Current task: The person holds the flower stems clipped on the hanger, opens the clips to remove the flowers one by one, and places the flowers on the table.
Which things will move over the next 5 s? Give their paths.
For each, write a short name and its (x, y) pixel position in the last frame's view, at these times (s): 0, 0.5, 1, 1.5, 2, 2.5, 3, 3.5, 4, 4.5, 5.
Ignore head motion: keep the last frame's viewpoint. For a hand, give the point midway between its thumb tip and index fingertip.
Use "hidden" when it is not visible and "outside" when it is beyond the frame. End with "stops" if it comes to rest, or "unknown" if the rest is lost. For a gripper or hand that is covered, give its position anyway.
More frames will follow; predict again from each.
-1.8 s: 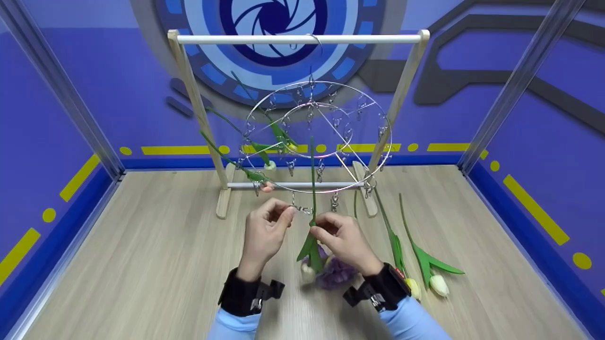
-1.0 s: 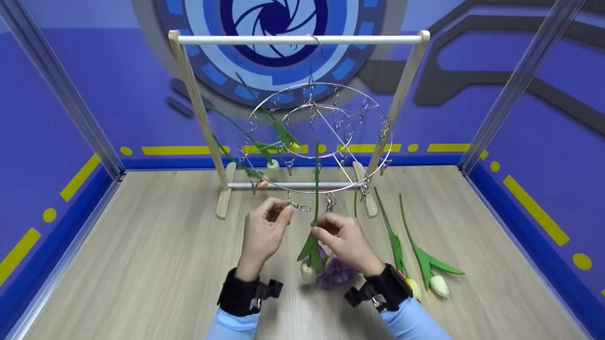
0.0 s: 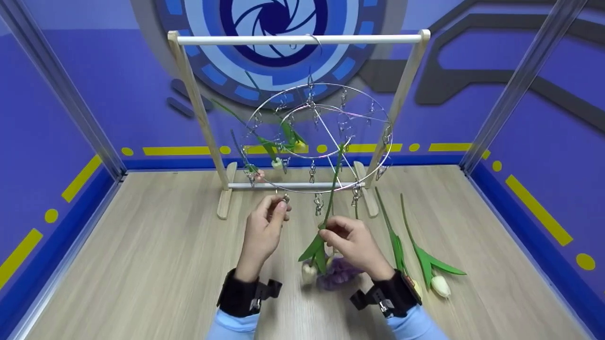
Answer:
white tulip: (321, 234) (331, 232) (345, 230) (363, 224) (364, 223) (363, 224) (356, 227) (343, 234) (328, 239) (316, 239) (305, 238)
round metal clip hanger: (317, 133) (318, 133) (315, 133) (314, 135) (313, 135) (291, 135) stops
left hand: (290, 204) (292, 209) (289, 210) (286, 209) (282, 211) (276, 219) (274, 220) (270, 219) stops
right hand: (324, 235) (335, 232) (352, 227) (370, 221) (370, 220) (370, 219) (362, 223) (347, 232) (330, 237) (320, 233) (308, 232)

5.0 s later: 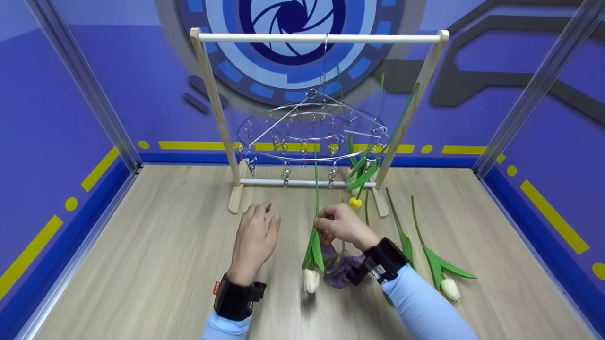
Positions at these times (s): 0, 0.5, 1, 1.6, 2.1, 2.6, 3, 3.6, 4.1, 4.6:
white tulip: (316, 235) (308, 236) (304, 238) (304, 245) (302, 248) (302, 250) (304, 251) (308, 252) (332, 256) (332, 256)
right hand: (318, 229) (309, 232) (307, 235) (309, 244) (309, 249) (310, 251) (311, 248) (306, 247) (305, 250) (328, 241)

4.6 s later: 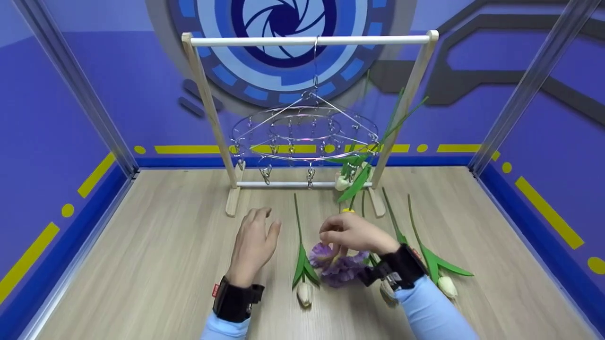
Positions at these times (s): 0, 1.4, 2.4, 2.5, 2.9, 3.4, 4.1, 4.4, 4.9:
yellow tulip: (363, 176) (363, 176) (346, 184) (345, 185) (337, 191) (329, 198) stops
left hand: (279, 218) (325, 217) (337, 212) (336, 212) (331, 211) (328, 210) stops
right hand: (324, 242) (372, 199) (357, 203) (355, 204) (348, 211) (341, 218) (343, 211) (340, 191) (323, 180)

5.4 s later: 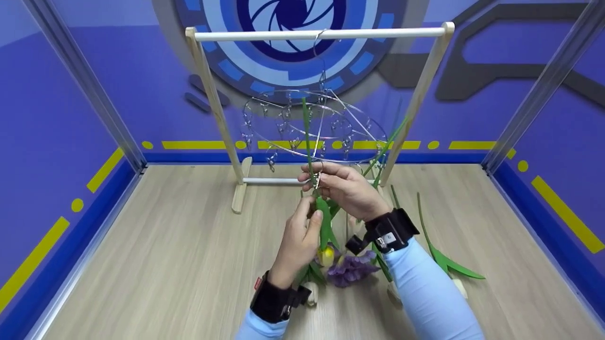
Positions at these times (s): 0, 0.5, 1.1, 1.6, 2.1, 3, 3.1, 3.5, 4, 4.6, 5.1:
yellow tulip: (320, 203) (315, 203) (308, 203) (305, 202) (307, 203) stops
left hand: (326, 209) (322, 206) (313, 212) (311, 213) (314, 215) (317, 218) stops

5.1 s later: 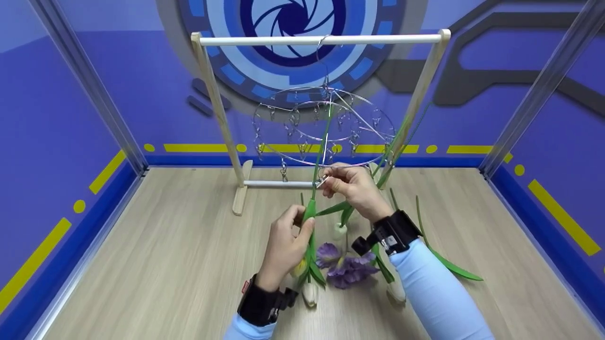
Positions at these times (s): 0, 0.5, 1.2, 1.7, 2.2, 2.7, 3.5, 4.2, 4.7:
yellow tulip: (311, 207) (311, 208) (308, 208) (308, 207) (305, 211) (298, 218) (289, 226) (279, 226) (274, 227)
left hand: (317, 222) (317, 222) (315, 221) (314, 221) (311, 223) (302, 229) (292, 235) (283, 233) (277, 234)
right hand: (325, 182) (327, 182) (327, 178) (329, 175) (340, 173) (352, 172) (364, 191) (372, 216) (372, 218)

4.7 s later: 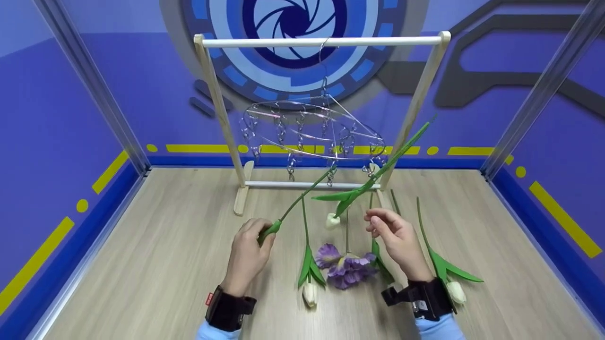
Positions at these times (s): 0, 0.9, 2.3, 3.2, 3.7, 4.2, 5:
yellow tulip: (275, 227) (274, 227) (277, 236) (277, 244) (280, 246) stops
left hand: (278, 234) (279, 238) (282, 247) (280, 255) (281, 257) (279, 263) (281, 265)
right hand: (372, 219) (361, 224) (351, 229) (344, 233) stops

